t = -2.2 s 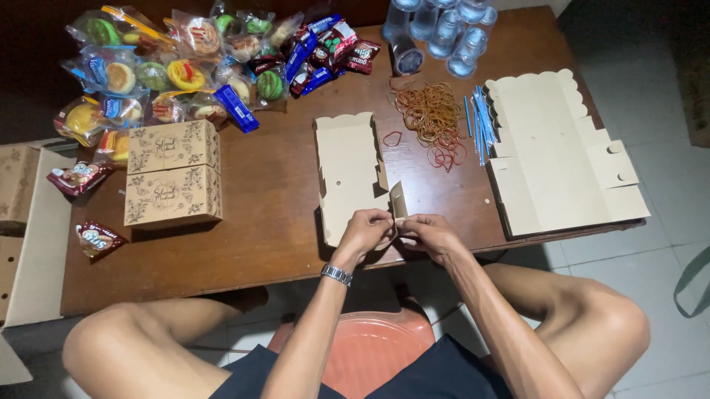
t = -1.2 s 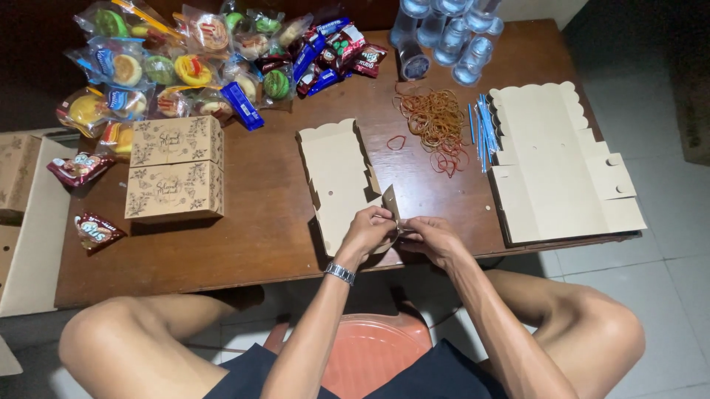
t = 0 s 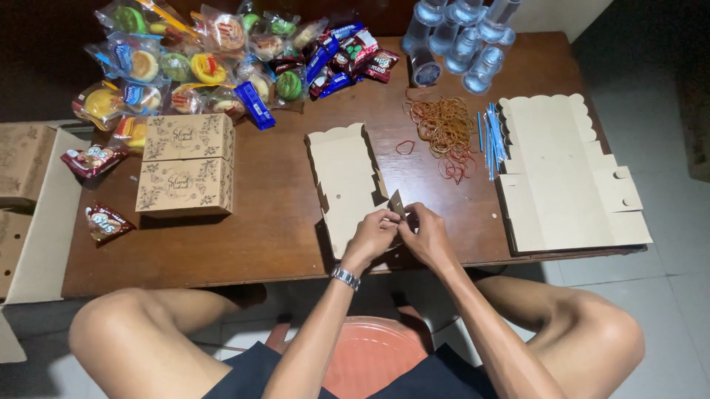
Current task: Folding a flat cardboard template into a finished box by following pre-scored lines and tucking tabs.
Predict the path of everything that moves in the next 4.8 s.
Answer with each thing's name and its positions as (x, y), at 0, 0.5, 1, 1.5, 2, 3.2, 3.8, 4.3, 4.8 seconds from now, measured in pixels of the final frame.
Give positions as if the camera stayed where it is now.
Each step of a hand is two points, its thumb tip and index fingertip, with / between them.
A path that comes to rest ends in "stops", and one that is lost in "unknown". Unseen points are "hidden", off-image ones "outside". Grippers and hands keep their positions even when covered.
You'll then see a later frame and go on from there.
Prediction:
brown cardboard box template: (349, 192) (345, 196) (349, 197) (350, 195) (351, 196) (367, 206) (365, 210) stops
left hand: (394, 229)/(401, 218) (326, 232)/(307, 199) (336, 228)/(326, 205) (329, 224)/(314, 205) (330, 219)/(319, 203) (328, 236)/(324, 214) (330, 232)/(326, 224) stops
right hand: (402, 223)/(405, 211) (388, 215)/(388, 180) (377, 220)/(379, 195) (375, 212)/(394, 192) (368, 200)/(384, 194) (336, 226)/(331, 226) stops

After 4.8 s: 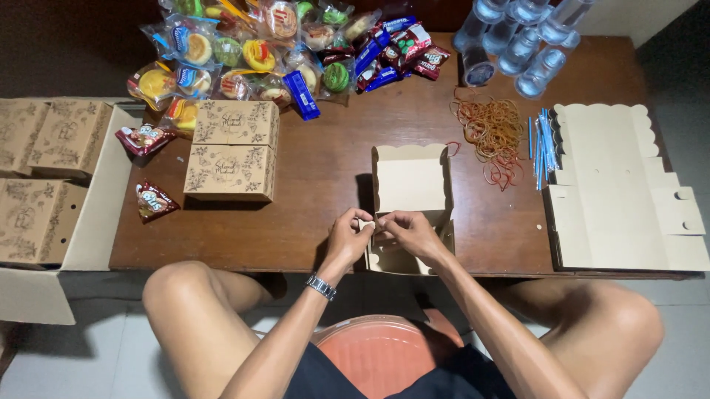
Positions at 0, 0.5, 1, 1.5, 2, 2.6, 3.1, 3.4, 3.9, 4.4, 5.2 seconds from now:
left hand: (371, 230)/(371, 222) (373, 230)/(371, 219) (383, 233)/(375, 218) (381, 237)/(370, 214) (381, 233)/(369, 214) (428, 228)/(429, 221) (447, 213)/(448, 214) (445, 225)/(445, 216) (450, 215)/(447, 211) (443, 227)/(446, 214) (442, 214)/(445, 215)
right hand: (377, 224)/(373, 225) (378, 227)/(376, 224) (383, 223)/(380, 224) (380, 223)/(377, 223) (380, 229)/(380, 223) (459, 209)/(461, 209) (451, 227)/(445, 229) (451, 221)/(448, 226) (448, 223)/(448, 227) stops

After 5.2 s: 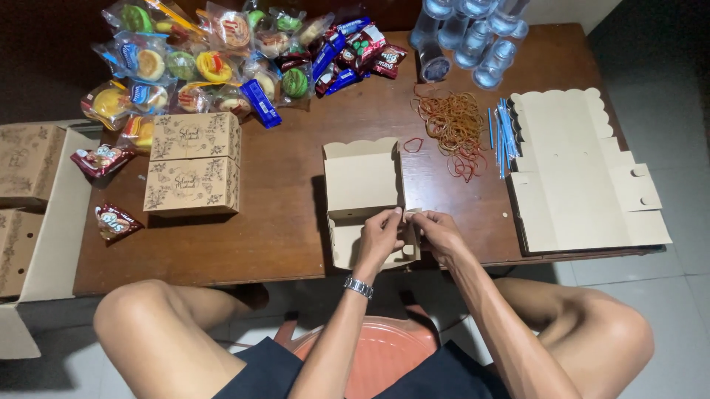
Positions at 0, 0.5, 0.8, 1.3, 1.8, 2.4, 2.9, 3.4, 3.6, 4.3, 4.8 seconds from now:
brown cardboard box template: (366, 205) (364, 205) (365, 205) (362, 205) (361, 206) (360, 205) (355, 205) (354, 213) (352, 216) (355, 223) (361, 220)
left hand: (401, 210)/(406, 211) (404, 215)/(401, 214) (406, 215)/(402, 216) (404, 213)/(397, 213) (400, 212)/(394, 211) (395, 215)/(395, 214) (329, 177)/(314, 162) (308, 198)/(298, 147) (303, 207)/(304, 157) (316, 210)/(318, 180) (318, 204)/(315, 185)
right hand: (408, 216)/(412, 223) (403, 214)/(406, 222) (402, 215)/(407, 222) (406, 216)/(406, 217) (404, 212)/(405, 217) (394, 216)/(402, 217) (392, 219)/(400, 219) (386, 190)/(406, 163) (398, 191)/(403, 149) (332, 208)/(337, 200) (336, 195)/(334, 189)

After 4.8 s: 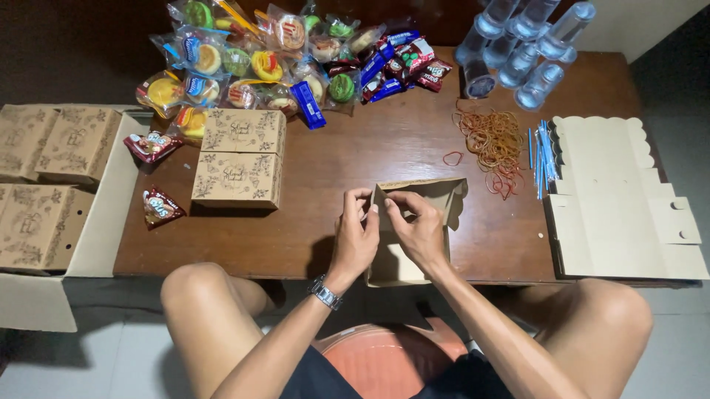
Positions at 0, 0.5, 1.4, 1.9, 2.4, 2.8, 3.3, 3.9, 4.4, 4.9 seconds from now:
left hand: (374, 208)/(372, 189) (368, 205)/(373, 195) (376, 203)/(377, 198) (377, 206)/(377, 200) (368, 197)/(377, 193) (383, 209)/(376, 189) (389, 205)/(377, 202) (353, 190)/(348, 191) (370, 187)/(352, 186) (450, 191)/(450, 188)
right hand: (388, 201)/(387, 195) (386, 205)/(385, 199) (382, 204)/(380, 200) (382, 205)/(382, 200) (388, 202)/(386, 199) (395, 201)/(392, 200) (394, 202)/(388, 198) (460, 191)/(463, 169) (443, 200)/(447, 184) (441, 199)/(441, 190)

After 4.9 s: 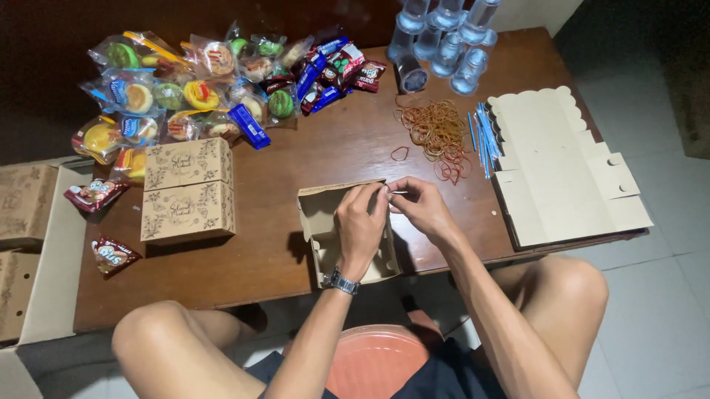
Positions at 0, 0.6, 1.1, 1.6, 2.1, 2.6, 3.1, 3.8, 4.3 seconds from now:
left hand: (384, 189)/(384, 186) (378, 198)/(379, 189) (378, 197)/(377, 192) (375, 197)/(376, 193) (371, 196)/(371, 191) (374, 194)/(373, 189) (359, 210)/(360, 196) (317, 236)/(299, 221) (329, 243)/(329, 224)
right hand: (385, 197)/(385, 188) (384, 194)/(386, 190) (383, 195)/(381, 193) (385, 195)/(380, 188) (378, 198)/(378, 192) (373, 196)/(380, 185) (385, 189)/(390, 188) (376, 188)/(393, 171) (377, 236)/(369, 216)

